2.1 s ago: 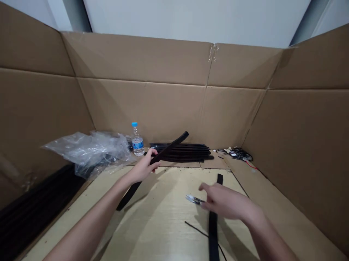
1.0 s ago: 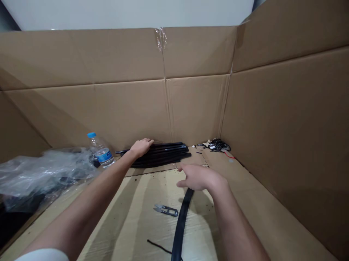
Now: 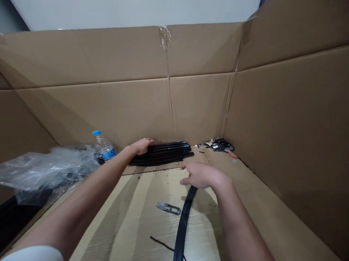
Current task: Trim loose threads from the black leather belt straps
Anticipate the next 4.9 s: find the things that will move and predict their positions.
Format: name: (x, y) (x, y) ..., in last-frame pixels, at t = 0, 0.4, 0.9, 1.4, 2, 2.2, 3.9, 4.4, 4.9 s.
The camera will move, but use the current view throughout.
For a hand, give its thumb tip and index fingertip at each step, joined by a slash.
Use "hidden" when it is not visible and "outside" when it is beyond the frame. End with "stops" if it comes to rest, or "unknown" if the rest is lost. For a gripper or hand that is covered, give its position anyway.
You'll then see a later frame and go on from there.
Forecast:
black leather belt strap: (185, 215) (185, 215) (188, 224) (182, 225) (171, 226) (172, 229) (173, 224) stops
thin black cord: (166, 246) (166, 246) (166, 246) outside outside outside hidden hidden outside
left hand: (152, 150)/(152, 146) (159, 182)/(159, 182) (186, 260)/(181, 228) (163, 257)/(167, 242) (148, 251)/(152, 238) (146, 250)/(154, 236) unknown
right hand: (181, 184)/(181, 170) (185, 184)/(181, 170) (183, 217)/(177, 227) (174, 260)/outside outside (172, 243)/(170, 247) unknown

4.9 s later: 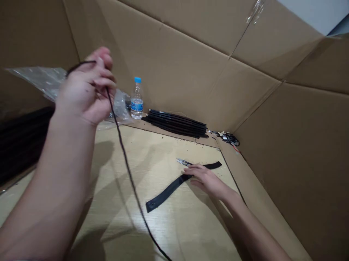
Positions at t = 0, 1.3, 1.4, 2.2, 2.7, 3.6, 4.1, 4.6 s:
black leather belt strap: (183, 179) (183, 152) (185, 149) (198, 138) (189, 149) stops
thin black cord: (131, 178) (156, 165) (165, 156) (155, 165) (170, 168) (172, 168) (163, 173) (192, 177)
left hand: (111, 70)/(111, 52) (150, 106)/(154, 108) (158, 105)/(162, 109) (164, 112)/(162, 114) (183, 126)/(177, 132) (184, 127)/(176, 132) (176, 155)/(177, 152) (196, 143)/(187, 145)
right hand: (192, 180)/(183, 175) (186, 151)/(179, 148) (188, 150)/(181, 146) (202, 137)/(197, 135) (190, 140)/(181, 143) (194, 150)/(195, 151) (188, 149)/(190, 152) (189, 146)/(192, 151)

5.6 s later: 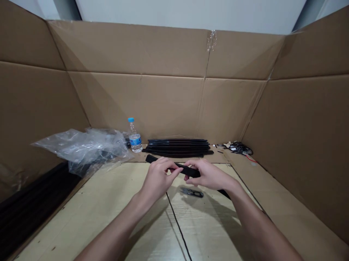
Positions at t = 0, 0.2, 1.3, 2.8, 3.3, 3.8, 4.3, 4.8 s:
right hand: (185, 182)/(182, 174) (183, 181)/(181, 174) (183, 175)/(183, 175) (180, 174)/(183, 176) stops

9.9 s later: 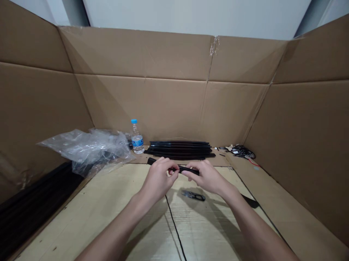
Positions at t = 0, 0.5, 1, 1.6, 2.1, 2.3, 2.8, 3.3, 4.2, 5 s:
black leather belt strap: (193, 171) (193, 171) (193, 171) (193, 171) (193, 170) (193, 170) (198, 174) (196, 171) (198, 168) (202, 179)
thin black cord: (173, 221) (173, 220) (173, 220) (173, 220) (173, 220) (173, 219) (158, 217) (173, 213) (185, 216) (177, 227)
left hand: (174, 170)/(179, 174) (174, 170)/(179, 173) (173, 170)/(178, 173) (174, 170)/(177, 173) (174, 170)/(177, 173) (175, 169)/(177, 172) (168, 167)/(167, 171) (179, 173)/(179, 175) (184, 168)/(184, 171) (173, 172)/(176, 175)
right hand: (182, 172)/(184, 176) (182, 171)/(185, 177) (182, 173)/(184, 174) (181, 171)/(185, 175) (181, 170)/(186, 176) (182, 169)/(187, 177) (186, 174)/(187, 174) (186, 172)/(185, 173) (186, 166)/(187, 168) (182, 176)/(189, 181)

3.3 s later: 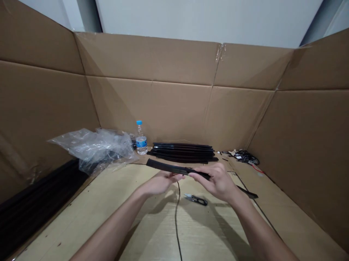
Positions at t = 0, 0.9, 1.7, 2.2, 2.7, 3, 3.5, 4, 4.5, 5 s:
black leather belt strap: (201, 174) (202, 172) (205, 182) (202, 184) (203, 184) (200, 181) (198, 181) (204, 188) (205, 205) (211, 208)
thin black cord: (176, 215) (188, 219) (180, 230) (178, 230) (172, 228) (152, 219) (161, 218) (187, 221) (185, 233) (192, 233)
left hand: (183, 176)/(183, 178) (188, 171)/(188, 174) (177, 174)/(180, 177) (171, 171)/(178, 176) (173, 176)/(177, 183) (164, 169)/(162, 173) (172, 182)/(170, 182) (189, 190)/(188, 186) (194, 191)/(196, 195) (193, 194)/(191, 199)
right hand: (190, 174)/(189, 176) (190, 169)/(190, 171) (185, 178)/(192, 184) (182, 183)/(188, 187) (184, 183)/(176, 179) (185, 179)/(187, 183) (190, 180)/(192, 186) (198, 189)/(193, 195) (208, 206)/(201, 216) (216, 209)/(201, 209)

